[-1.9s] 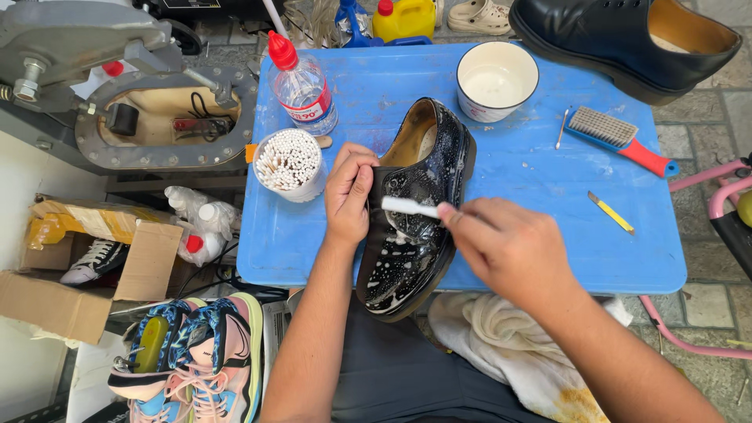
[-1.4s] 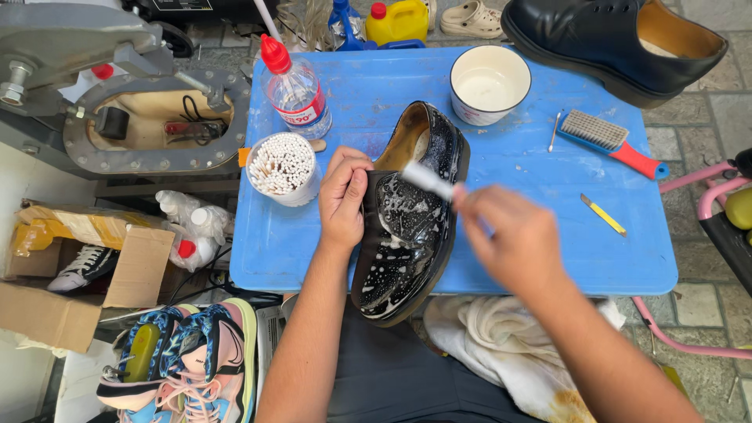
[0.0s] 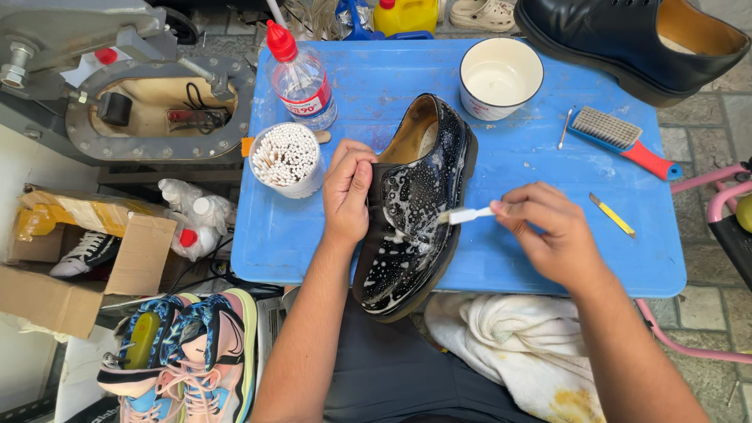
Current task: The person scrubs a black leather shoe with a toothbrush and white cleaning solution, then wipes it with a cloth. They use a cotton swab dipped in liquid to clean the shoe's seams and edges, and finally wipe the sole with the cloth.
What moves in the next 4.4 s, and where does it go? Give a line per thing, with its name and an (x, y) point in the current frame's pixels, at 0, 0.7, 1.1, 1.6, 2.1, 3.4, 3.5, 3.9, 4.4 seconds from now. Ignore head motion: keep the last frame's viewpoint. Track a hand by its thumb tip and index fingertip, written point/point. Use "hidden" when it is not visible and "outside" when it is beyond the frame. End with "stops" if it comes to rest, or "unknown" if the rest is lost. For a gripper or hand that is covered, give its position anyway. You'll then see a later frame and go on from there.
black leather shoe: (415, 208) (414, 208) (416, 206) (415, 206) (422, 194) (416, 193) (417, 192) stops
white toothbrush: (489, 211) (462, 248) (442, 284) (451, 275) (460, 275) (484, 241) (472, 254) (458, 239) (464, 279)
left hand: (366, 164)/(374, 166) (371, 165)/(378, 166) (374, 163)/(381, 165) (371, 164)/(378, 166) (366, 158)/(374, 162) (374, 159)/(373, 166) (376, 158)/(375, 165) (381, 160)/(382, 157) (390, 165)/(394, 153)
right hand: (496, 227)/(491, 222) (492, 263)/(472, 250) (479, 285)/(457, 270) (480, 280)/(463, 267) (484, 282)/(473, 267) (496, 260)/(493, 247) (487, 270)/(483, 257) (493, 257)/(473, 234) (487, 296)/(481, 281)

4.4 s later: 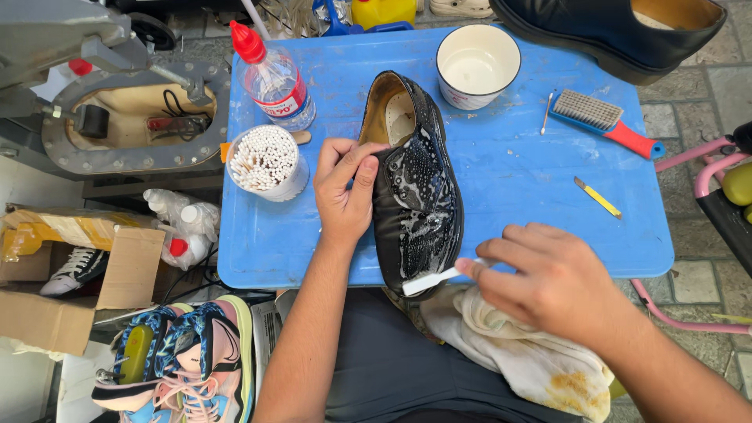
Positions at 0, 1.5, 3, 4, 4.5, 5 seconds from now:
black leather shoe: (414, 186) (403, 190) (408, 183) (408, 183) (411, 208) (408, 245)
white toothbrush: (455, 271) (578, 177) (612, 186) stops
stained white cloth: (517, 347) (517, 347) (566, 372) (567, 322) (534, 279) (513, 284)
left hand: (376, 161)/(380, 148) (378, 167)/(377, 167) (496, 361)/(510, 327) (486, 267)/(479, 240) (412, 162)/(399, 174) (406, 193)/(401, 216)
right hand: (480, 287)/(472, 272) (547, 210)/(532, 185) (705, 349)/(649, 361) (680, 254)/(605, 236) (601, 210)/(540, 189) (486, 155)/(461, 159)

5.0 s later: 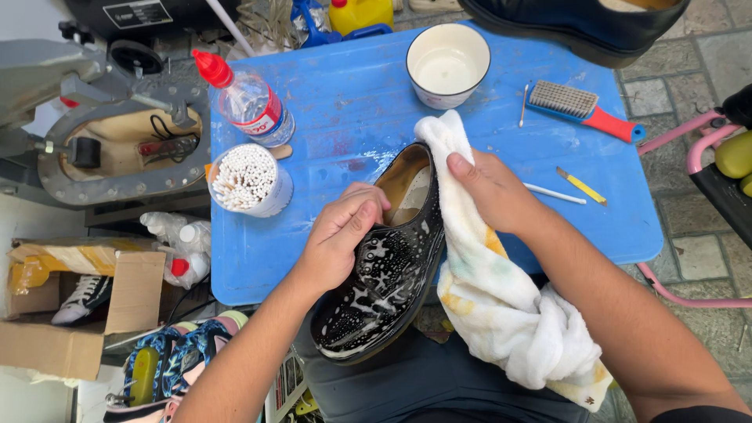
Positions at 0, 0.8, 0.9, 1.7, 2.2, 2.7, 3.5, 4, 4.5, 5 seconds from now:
black leather shoe: (385, 253) (387, 252) (386, 247) (386, 237) (387, 230) (379, 226) (409, 229) (407, 216) (414, 224) (383, 237)
stained white cloth: (499, 282) (492, 290) (494, 285) (490, 280) (482, 305) (478, 306) (480, 324) (484, 319) (481, 322) (530, 288)
left hand: (373, 204)/(374, 226) (332, 186)/(360, 225) (331, 177)/(360, 221) (312, 164)/(341, 208) (304, 169)/(352, 209) (319, 171)/(365, 205) (359, 169)/(376, 199) (344, 165)/(361, 203) (367, 159)/(382, 195) (329, 146)/(335, 195)
right hand: (455, 158)/(436, 163) (480, 205)/(482, 156) (475, 195)/(463, 160) (457, 197)/(454, 143) (422, 295)/(417, 231) (411, 294)/(408, 240) (388, 386)/(348, 351) (413, 342)/(398, 292) (422, 395)/(391, 358) (613, 206)/(570, 192)

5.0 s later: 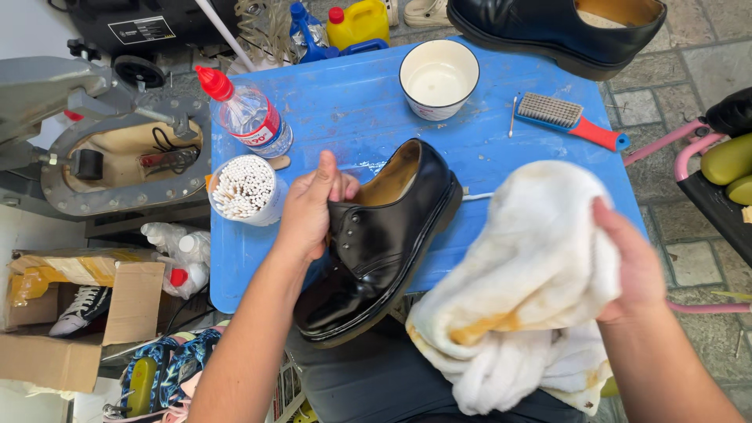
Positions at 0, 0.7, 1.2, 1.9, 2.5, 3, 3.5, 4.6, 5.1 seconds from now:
black leather shoe: (378, 241) (370, 241) (371, 240) (375, 237) (371, 236) (379, 231) (383, 223) (393, 206) (393, 201)
stained white cloth: (523, 288) (498, 283) (487, 307) (483, 310) (483, 297) (469, 298) (482, 316) (491, 311) (488, 317)
left hand: (322, 152)/(330, 199) (316, 157)/(324, 200) (321, 158)/(325, 199) (337, 161)/(342, 203) (318, 147)/(319, 196) (329, 152)/(341, 195) (335, 150)/(338, 197) (352, 152)/(339, 198) (342, 150)/(338, 196)
right hand: (602, 205)/(560, 193) (464, 205)/(464, 198) (431, 281)/(433, 273) (436, 295)/(430, 281) (428, 248)/(440, 241) (481, 254)/(464, 228) (393, 345)/(386, 333) (425, 283)/(431, 261) (382, 329)/(403, 303)

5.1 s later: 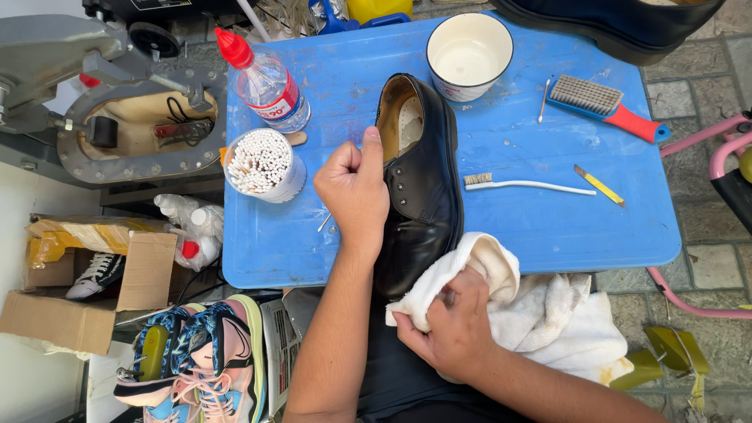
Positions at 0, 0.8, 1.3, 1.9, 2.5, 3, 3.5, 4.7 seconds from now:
black leather shoe: (419, 188) (423, 205) (415, 191) (415, 191) (415, 207) stops
stained white cloth: (511, 311) (515, 311) (504, 295) (500, 313) (570, 274) (512, 292) (504, 307) (505, 313)
left hand: (370, 132)/(362, 180) (411, 147)/(382, 192) (474, 197)/(445, 188) (465, 244)/(467, 254) (431, 200)/(417, 173) (444, 219)/(410, 191) (440, 218)/(398, 198) (442, 219)/(393, 204)
right hand: (400, 317)/(424, 292) (460, 274)/(464, 259) (538, 263)/(544, 213) (509, 287)/(497, 285) outside/(691, 175) (426, 315)/(439, 267) (425, 357)/(420, 340) (455, 336)/(453, 329)

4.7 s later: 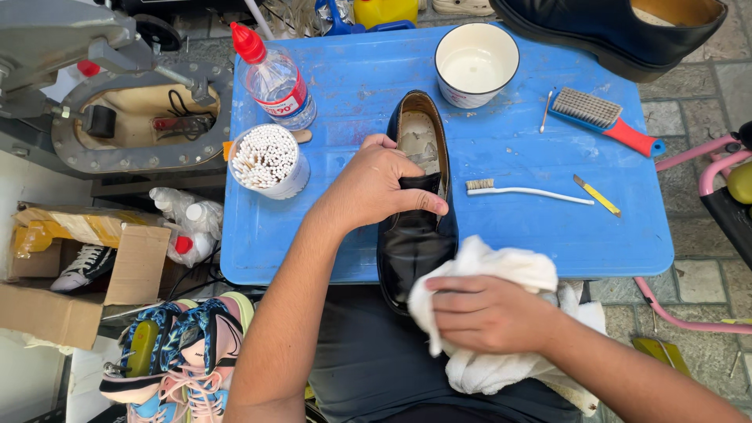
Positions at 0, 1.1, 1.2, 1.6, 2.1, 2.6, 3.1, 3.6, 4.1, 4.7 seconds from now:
black leather shoe: (417, 203) (423, 200) (425, 201) (418, 215) (409, 263) (409, 229) (407, 206) (405, 199) (398, 196) (389, 184)
stained white cloth: (503, 311) (519, 312) (519, 312) (516, 310) (513, 304) (501, 300) (493, 305) (495, 307) (516, 322) (513, 352)
left hand: (444, 217)/(394, 201) (450, 199)/(421, 175) (467, 183)/(431, 171) (423, 182)/(391, 198) (419, 226)/(390, 235) (413, 184)/(376, 210) (421, 148)/(392, 193) (411, 126)/(389, 174) (398, 167)/(387, 161) (425, 248)/(378, 201)
right hand: (453, 333)/(451, 327) (476, 278)/(470, 265) (471, 278)/(469, 266) (493, 286)/(498, 265) (508, 215)/(489, 167) (439, 301)/(407, 279) (421, 316)/(388, 296) (406, 320)/(373, 298) (482, 356)/(466, 341) (535, 399)/(531, 369)

